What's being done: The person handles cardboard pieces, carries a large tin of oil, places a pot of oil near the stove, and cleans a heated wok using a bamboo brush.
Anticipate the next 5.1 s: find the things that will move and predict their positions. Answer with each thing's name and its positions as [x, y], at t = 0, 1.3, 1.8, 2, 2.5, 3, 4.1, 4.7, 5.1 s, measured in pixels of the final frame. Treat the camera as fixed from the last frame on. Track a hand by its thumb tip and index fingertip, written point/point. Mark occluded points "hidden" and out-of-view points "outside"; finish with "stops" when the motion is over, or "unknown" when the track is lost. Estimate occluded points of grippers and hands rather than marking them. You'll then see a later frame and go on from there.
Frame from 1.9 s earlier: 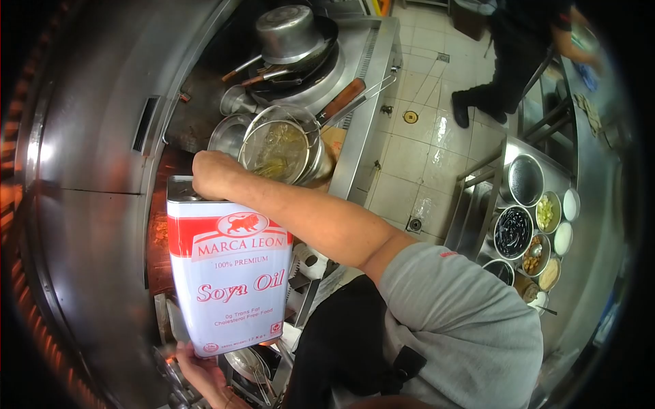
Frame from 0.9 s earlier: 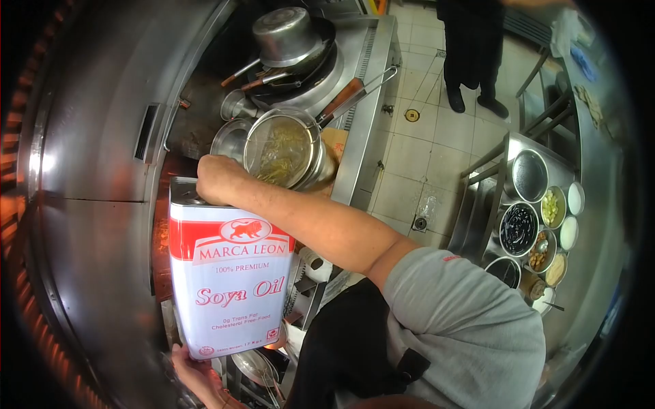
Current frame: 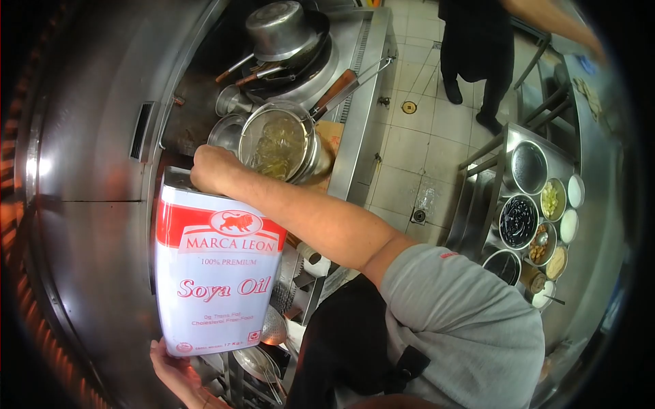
large soya oil tin: [219, 266] [199, 261] [191, 240] [189, 250] [178, 219] [191, 219] [180, 382] outside outside
left hand: [147, 340]/[165, 333] [118, 324]/[126, 326] [78, 247]/[86, 237] [73, 296]/[66, 259] [54, 246]/[60, 218] [64, 251]/[81, 234] [234, 390]/[231, 381] outside [394, 408]/[396, 408]
right hand: [198, 170]/[204, 169] [197, 161]/[205, 162] [199, 164]/[208, 161] [212, 161]/[221, 158] [224, 141]/[232, 139] [239, 121]/[246, 122] [126, 387]/[121, 370] outside outside

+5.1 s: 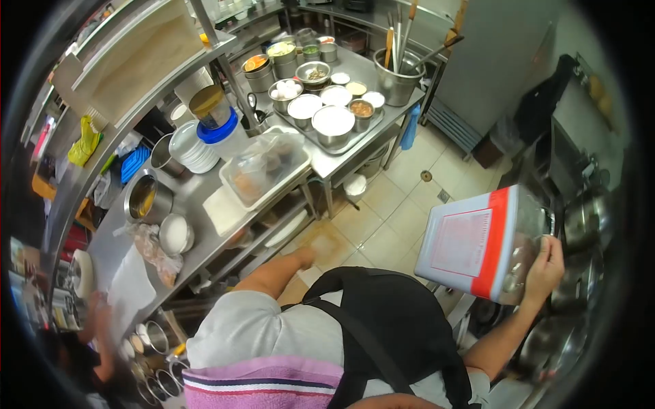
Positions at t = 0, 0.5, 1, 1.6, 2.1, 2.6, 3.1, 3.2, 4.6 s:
large soya oil tin: [483, 245] [502, 147] [477, 67] [438, 35] [402, 25] [358, 3] [309, 4] [295, 3] [159, 81]
left hand: [308, 263]/[307, 261] [337, 228]/[335, 233] [387, 160]/[385, 165] [440, 153]/[434, 157] [449, 121]/[447, 128] [406, 89]/[404, 95] [339, 46]/[340, 54] [335, 49]/[336, 55] [284, 39]/[287, 42]
right hand: [549, 237]/[548, 234] [529, 129]/[528, 129] [493, 54]/[492, 55] [436, 24]/[434, 22] [398, 8]/[400, 9] outside outside outside [152, 67]/[152, 68]

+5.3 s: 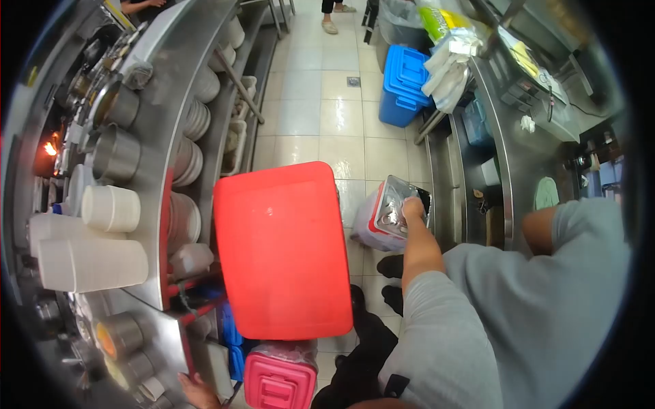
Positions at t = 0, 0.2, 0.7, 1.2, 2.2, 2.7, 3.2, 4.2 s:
large soya oil tin: [391, 213] [388, 206] [392, 146] [392, 146] [392, 146] [392, 146] hidden hidden
left hand: [195, 374]/[182, 370] [195, 370]/[189, 373] [193, 376]/[179, 372] [205, 402]/[203, 400] unknown
right hand: [406, 198]/[408, 200] [402, 190]/[401, 190] [394, 169]/[402, 164] [357, 326]/[362, 320] outside outside outside [112, 387]/[111, 382]

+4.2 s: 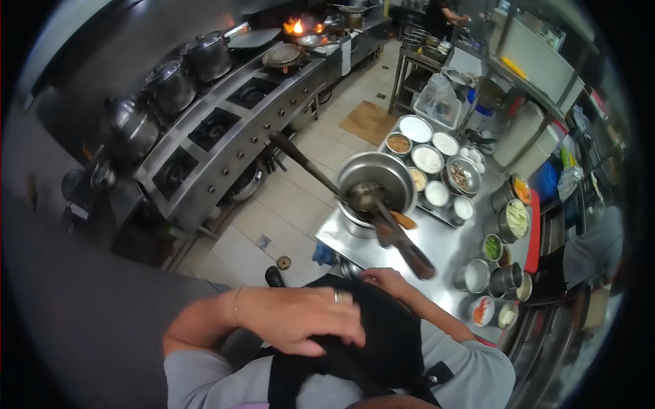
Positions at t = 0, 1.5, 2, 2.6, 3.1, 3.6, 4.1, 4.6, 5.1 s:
empty steel pot: [504, 120] [504, 120] [504, 120] [504, 120] [504, 120] [504, 120] [506, 118] [503, 134] [521, 127]
left hand: [329, 354]/[357, 339] [225, 57]/[239, 54] [268, 25]/[276, 23] [357, 29]/[359, 29] [370, 24]/[372, 23] [385, 25]/[387, 26] [395, 34]/[397, 35] [380, 56]/[379, 57] [373, 58]/[371, 59]
right hand: [366, 278]/[361, 272] [306, 113]/[310, 111] [295, 25]/[297, 26] [375, 12]/[374, 11] [398, 2]/[398, 1] [418, 63]/[419, 66] [495, 100]/[494, 107] [497, 120]/[502, 125] [520, 118]/[526, 118]

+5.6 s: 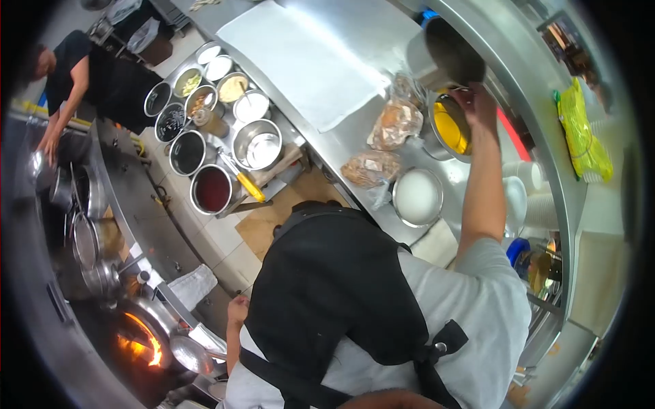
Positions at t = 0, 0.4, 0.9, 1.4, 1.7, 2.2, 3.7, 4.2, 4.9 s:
empty steel pot: [447, 56] [332, 82] [319, 96] [319, 95] [319, 95] [319, 95] hidden hidden hidden
wide-rimmed steel pot of oil: [450, 127] [450, 127] [450, 127] [456, 125] [461, 129] [484, 141] hidden hidden hidden
left hand: [247, 296]/[247, 297] [246, 301]/[246, 303] [244, 287]/[244, 289] [237, 268]/[237, 270] [235, 273]/[234, 275] [239, 290]/[238, 290] [181, 339]/[180, 335] [175, 335]/[174, 334] [118, 326]/[114, 327]
right hand: [469, 78]/[464, 79] [356, 95]/[357, 97] [361, 105]/[364, 112] [464, 151]/[461, 149] [473, 155]/[474, 157] [484, 159]/[481, 160] [154, 268]/[143, 263] [129, 251]/[124, 247] [136, 283]/[124, 276]

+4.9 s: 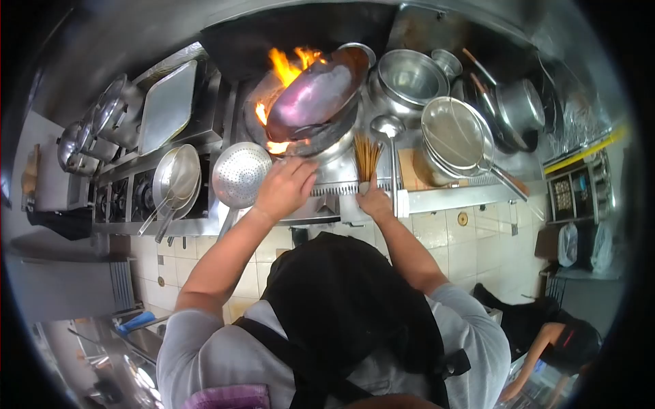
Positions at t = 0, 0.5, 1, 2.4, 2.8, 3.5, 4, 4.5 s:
black wok: [317, 94] [319, 93] [301, 100] stops
bamboo wok brush: [366, 164] [386, 180] [388, 148] [256, 91] [260, 88] [261, 99] [310, 92] [328, 66]
left hand: [312, 178]/[314, 165] [312, 131]/[308, 123] [301, 149]/[298, 137] [218, 200]/[214, 182] [212, 208]/[208, 191] [208, 213]/[205, 199] [210, 212]/[208, 197] [211, 209]/[209, 193]
right hand: [360, 191]/[379, 169] [385, 217]/[399, 190] [386, 181]/[400, 154] [283, 87]/[286, 76] [278, 97]/[279, 85] [283, 91]/[289, 83] [316, 88]/[317, 85] [329, 80]/[332, 74]

